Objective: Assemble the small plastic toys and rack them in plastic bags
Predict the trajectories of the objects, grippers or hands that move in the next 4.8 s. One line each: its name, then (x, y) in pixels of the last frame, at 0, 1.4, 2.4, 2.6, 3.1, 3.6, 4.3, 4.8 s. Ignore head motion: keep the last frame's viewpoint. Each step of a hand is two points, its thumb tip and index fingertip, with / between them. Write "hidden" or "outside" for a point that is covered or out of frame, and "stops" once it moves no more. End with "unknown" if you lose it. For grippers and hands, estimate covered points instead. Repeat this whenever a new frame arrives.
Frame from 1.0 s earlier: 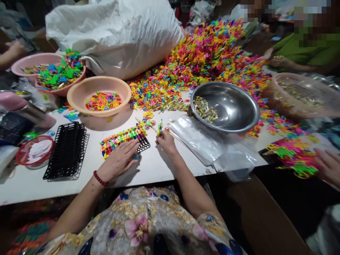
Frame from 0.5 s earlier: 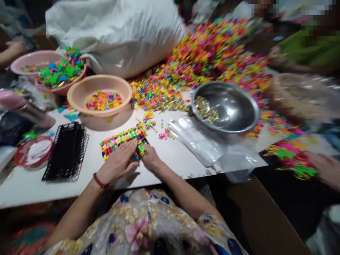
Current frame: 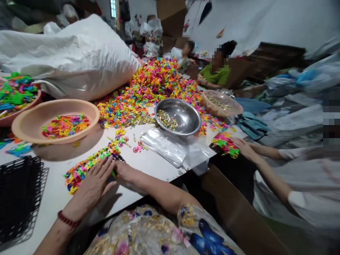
green and magenta toy bike: hidden (124, 155) (108, 167) (107, 167) (105, 170) hidden hidden hidden
yellow and dark blue toy bike: hidden (109, 144) (109, 144) (109, 144) (109, 144) (109, 141) (122, 150) (109, 164)
left hand: (116, 180)/(117, 162) (100, 177)/(102, 159) (97, 177)/(100, 158) (97, 177)/(101, 158) (106, 177)/(103, 158) (106, 176)/(106, 159) (107, 175)/(105, 155) (104, 173)/(104, 154)
right hand: (114, 173)/(108, 170) (118, 158)/(118, 159) (105, 171)/(103, 173) (106, 171)/(104, 173) (106, 170)/(102, 171) (113, 143)/(111, 142) (125, 151)/(123, 151) (108, 169)/(107, 171)

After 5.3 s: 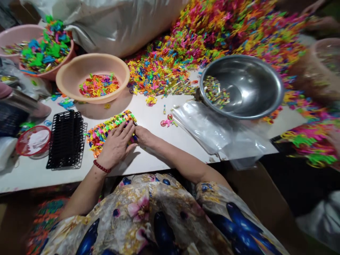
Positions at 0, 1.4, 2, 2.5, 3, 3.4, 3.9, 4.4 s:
pink toy bike with red wheels: (167, 121) (170, 129) (170, 144) (166, 146) (164, 143) (164, 143) (164, 142) (168, 140)
small candy tube: hidden (178, 136) (176, 150) (173, 150) (172, 150) (171, 149) (170, 150) (176, 135)
left hand: (136, 143)/(138, 126) (166, 131)/(166, 132) (170, 138)/(165, 141) (166, 137)/(162, 142) (163, 136)/(160, 142) (163, 135)/(160, 142) (161, 135)/(159, 143) (165, 136)/(159, 136)
right hand: (132, 136)/(128, 133) (178, 136)/(176, 134) (171, 148)/(167, 143) (168, 147)/(164, 142) (166, 147)/(165, 142) (166, 147)/(165, 144) (165, 147)/(162, 146) (173, 137)/(170, 135)

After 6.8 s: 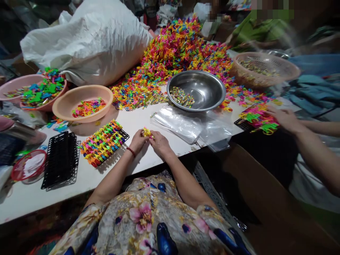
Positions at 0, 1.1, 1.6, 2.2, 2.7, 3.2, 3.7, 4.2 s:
yellow plastic toy bike: (147, 133) (137, 147) (137, 151) (140, 152) (141, 151) (146, 149) (149, 149) (149, 149)
small candy tube: hidden (140, 155) (144, 150) (144, 153) (146, 154) (151, 152) hidden hidden
left hand: (151, 137)/(147, 131) (138, 145)/(137, 145) (136, 145)/(134, 146) (138, 144)/(138, 146) (139, 146)/(138, 146) (142, 142)/(142, 142) (147, 132)/(144, 131) (143, 129)/(141, 127)
right hand: (150, 139)/(149, 131) (139, 155)/(136, 150) (143, 152)/(140, 148) (141, 151)/(142, 154) (141, 154)/(140, 155) (147, 151)/(146, 153) (154, 150)/(153, 147) (152, 145)/(150, 145)

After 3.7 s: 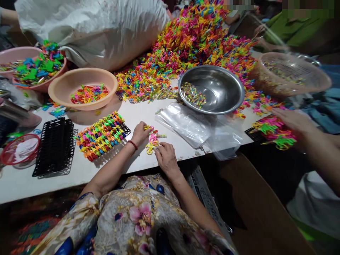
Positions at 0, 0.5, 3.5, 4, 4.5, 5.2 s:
yellow toy bike with dark wheel: (148, 128) (147, 124) (109, 121) (92, 120) hidden hidden
right hand: (156, 150)/(155, 147) (154, 145)/(152, 143) (107, 122)/(113, 123) (91, 120)/(94, 118) (134, 99)/(136, 96) (152, 105)/(150, 102)

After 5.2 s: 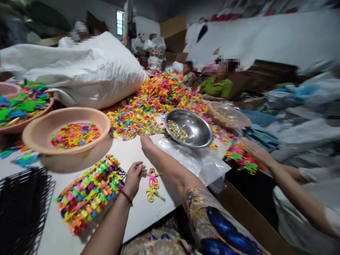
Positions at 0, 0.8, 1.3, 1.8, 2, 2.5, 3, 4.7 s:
orange toy bike with blue wheels: hidden (126, 142) (134, 161) (142, 166) (142, 170) (155, 183) (155, 195) (163, 181)
small candy tube: hidden hidden hidden (158, 175) (160, 177) (163, 187) (164, 194) (170, 180)
left hand: (143, 165)/(142, 164) (144, 165)/(142, 164) (136, 161)/(136, 162) (143, 166)/(141, 166) (143, 166)/(141, 167) (156, 177)/(153, 181) (161, 185)/(155, 189) (144, 142)/(145, 142)
right hand: (143, 142)/(140, 138) (124, 142)/(127, 140) (138, 167)/(137, 163) (154, 176)/(154, 179) (160, 177)/(157, 179) (164, 189)/(158, 187) (162, 197)/(158, 193) (182, 189)/(174, 187)

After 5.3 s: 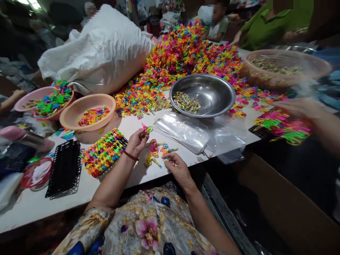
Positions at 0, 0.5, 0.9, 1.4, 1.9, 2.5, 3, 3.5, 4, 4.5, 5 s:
green and pink toy bike with red wheel: hidden hidden hidden (147, 138) (149, 152) (145, 157) (142, 163) (142, 150) (126, 150) (126, 152) (125, 149)
small candy tube: (167, 160) (169, 158) (173, 162) (167, 152) (156, 159) (151, 161) hidden hidden hidden hidden hidden
left hand: (143, 126)/(142, 127) (140, 106)/(136, 106) (145, 118)/(142, 113) (146, 132)/(144, 134) (146, 146)/(145, 151) (144, 150)/(142, 156) (136, 155)/(136, 160) (120, 153)/(123, 152) (117, 155)/(121, 144) (118, 155)/(124, 144) (122, 154)/(125, 146)
right hand: (165, 161)/(164, 157) (163, 160)/(162, 159) (168, 164)/(166, 162) (165, 154)/(161, 149) (151, 157)/(149, 156) (146, 161)/(145, 163) (143, 170)/(142, 172) (138, 154)/(138, 155) (125, 153)/(124, 154) stops

